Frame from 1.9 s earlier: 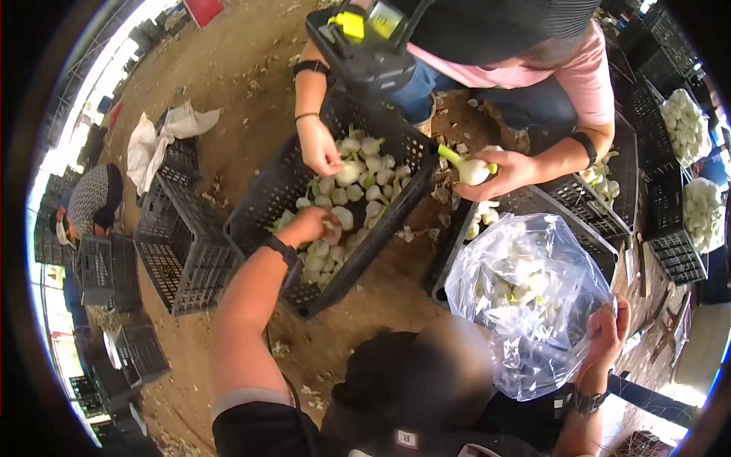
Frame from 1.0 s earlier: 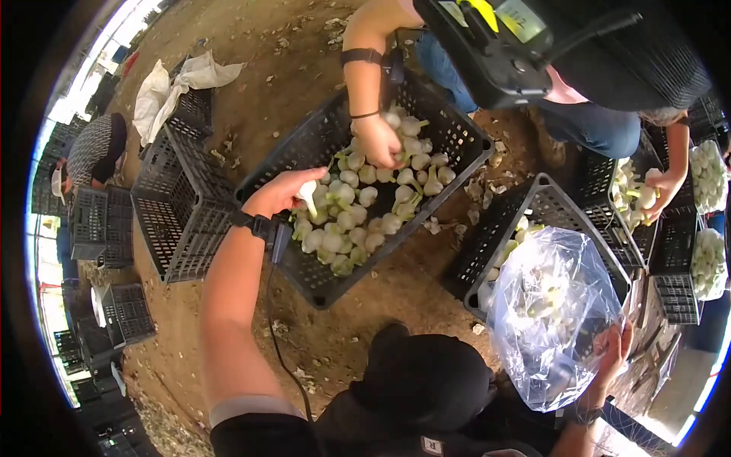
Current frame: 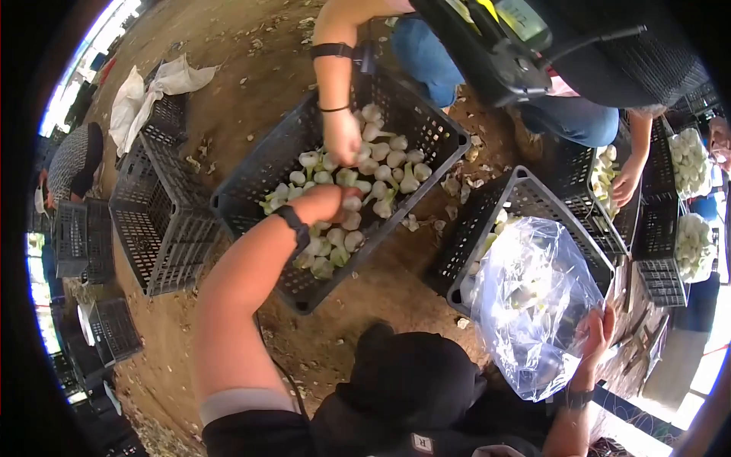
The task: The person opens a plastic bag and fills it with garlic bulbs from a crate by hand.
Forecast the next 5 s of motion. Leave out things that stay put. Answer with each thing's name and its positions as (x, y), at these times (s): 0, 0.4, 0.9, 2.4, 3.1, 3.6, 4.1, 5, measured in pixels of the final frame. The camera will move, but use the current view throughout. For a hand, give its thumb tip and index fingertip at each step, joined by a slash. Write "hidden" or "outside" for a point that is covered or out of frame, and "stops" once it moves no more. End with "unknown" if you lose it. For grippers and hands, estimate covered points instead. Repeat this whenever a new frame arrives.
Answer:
clear plastic bag of garlic: (535, 304) (535, 304) (537, 307) (605, 326) (598, 314) (579, 310) (631, 303) (592, 288)
white garlic bulb: (290, 211) (293, 219) (329, 223) hidden hidden hidden hidden hidden
white garlic bulb: (352, 203) (322, 189) (352, 187) hidden hidden hidden hidden hidden
left hand: (333, 211)/(357, 195) (316, 191)/(322, 199) (348, 184)/(374, 178) (576, 337)/(582, 330) (534, 310)/(511, 320) (534, 316)/(538, 325) (595, 295)/(585, 315) (605, 297)/(593, 294)
right hand: (594, 313)/(597, 303) (594, 312)/(597, 301) (604, 313)/(604, 298) (636, 334)/(639, 313) (642, 332)/(654, 299) (622, 319)/(614, 310) (665, 310)/(659, 306) (560, 287)/(549, 286)

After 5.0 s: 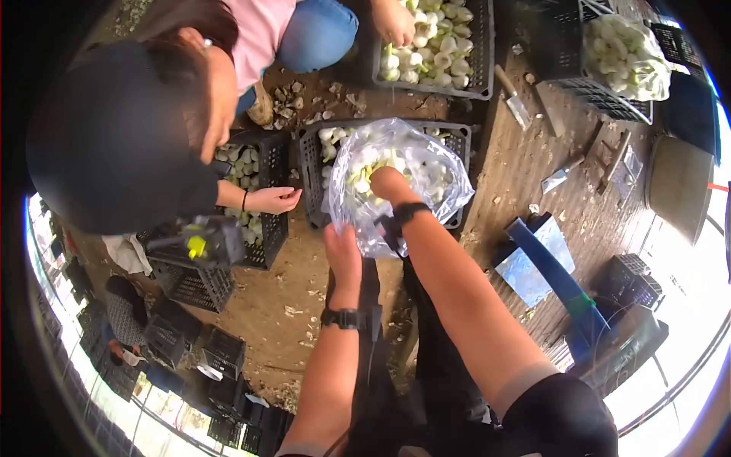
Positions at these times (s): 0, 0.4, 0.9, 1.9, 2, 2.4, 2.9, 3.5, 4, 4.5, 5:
clear plastic bag of garlic: (394, 185) (381, 194) (379, 179) (384, 180) (387, 178) (391, 188) (380, 183) (375, 194) (382, 197) (379, 180) (377, 185)
black plastic crate of garlic: (434, 41) (434, 41) (434, 41) (441, 46) (441, 48) (439, 93) stops
left hand: (347, 227)/(344, 223) (347, 228)/(344, 222) (346, 227)/(341, 222) (352, 220)/(346, 214) (355, 221)/(349, 214) (359, 223)/(353, 217) (341, 222)/(314, 212) (379, 240)/(386, 223) (372, 186)/(373, 184) (342, 172)/(353, 163) (369, 198)/(379, 190)
right hand: (377, 187)/(374, 187) (349, 206)/(343, 201) (445, 83)/(436, 93) (449, 102)/(444, 104) (450, 99)/(442, 106) (434, 158)/(454, 136) (439, 182)/(445, 163) (384, 215)/(371, 201) (385, 193)/(381, 185) (419, 180)/(412, 165) (403, 219)/(400, 214)

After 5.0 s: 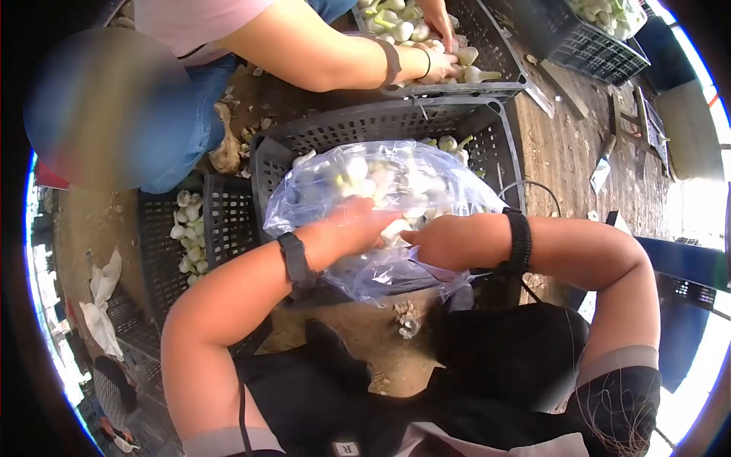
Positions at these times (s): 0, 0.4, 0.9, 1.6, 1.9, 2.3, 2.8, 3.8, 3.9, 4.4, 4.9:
clear plastic bag of garlic: (383, 211) (367, 221) (367, 212) (403, 268) (374, 238) (373, 240) (388, 260) (406, 235) (404, 228) (385, 233) (361, 218)
left hand: (374, 237)/(388, 222) (328, 247)/(330, 242) (323, 230)/(342, 207) (311, 351)/(342, 298) (317, 317)/(319, 291) (318, 313)/(346, 292) (302, 321)/(337, 303) (377, 215)/(382, 199) (354, 192)/(360, 175) (390, 289)/(413, 262) (348, 288)/(350, 270)
right hand: (440, 260)/(431, 255) (428, 259)/(416, 254) (419, 234)/(397, 190) (496, 286)/(462, 254) (489, 251)/(471, 234) (488, 234)/(483, 237) (497, 211)/(486, 159) (481, 219)/(456, 190) (478, 218)/(452, 185) (481, 214)/(454, 178) (476, 231)/(441, 177)

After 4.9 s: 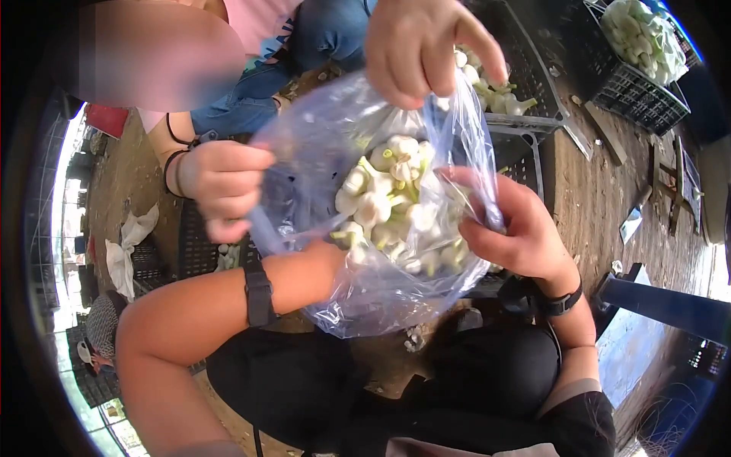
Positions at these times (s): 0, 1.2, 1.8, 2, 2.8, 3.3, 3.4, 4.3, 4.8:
clear plastic bag of garlic: (383, 211) (399, 198) (411, 181) (413, 182) (396, 201) (392, 192) (390, 189) (386, 208) (383, 217)
left hand: (361, 278)/(368, 264) (360, 217)/(367, 200) (407, 190)/(405, 172) (403, 206)/(398, 194) (407, 264)/(416, 265) (337, 243)/(340, 236) (343, 241)/(342, 236) (299, 245)/(304, 227) (291, 245)/(300, 219)
right hand: (472, 230)/(447, 178) (496, 245)/(472, 211) (485, 239)/(462, 208) (491, 206)/(480, 171) (479, 230)/(462, 192) (474, 245)/(446, 209) (480, 245)/(450, 207) (490, 276)/(450, 222) (511, 148)/(495, 135)

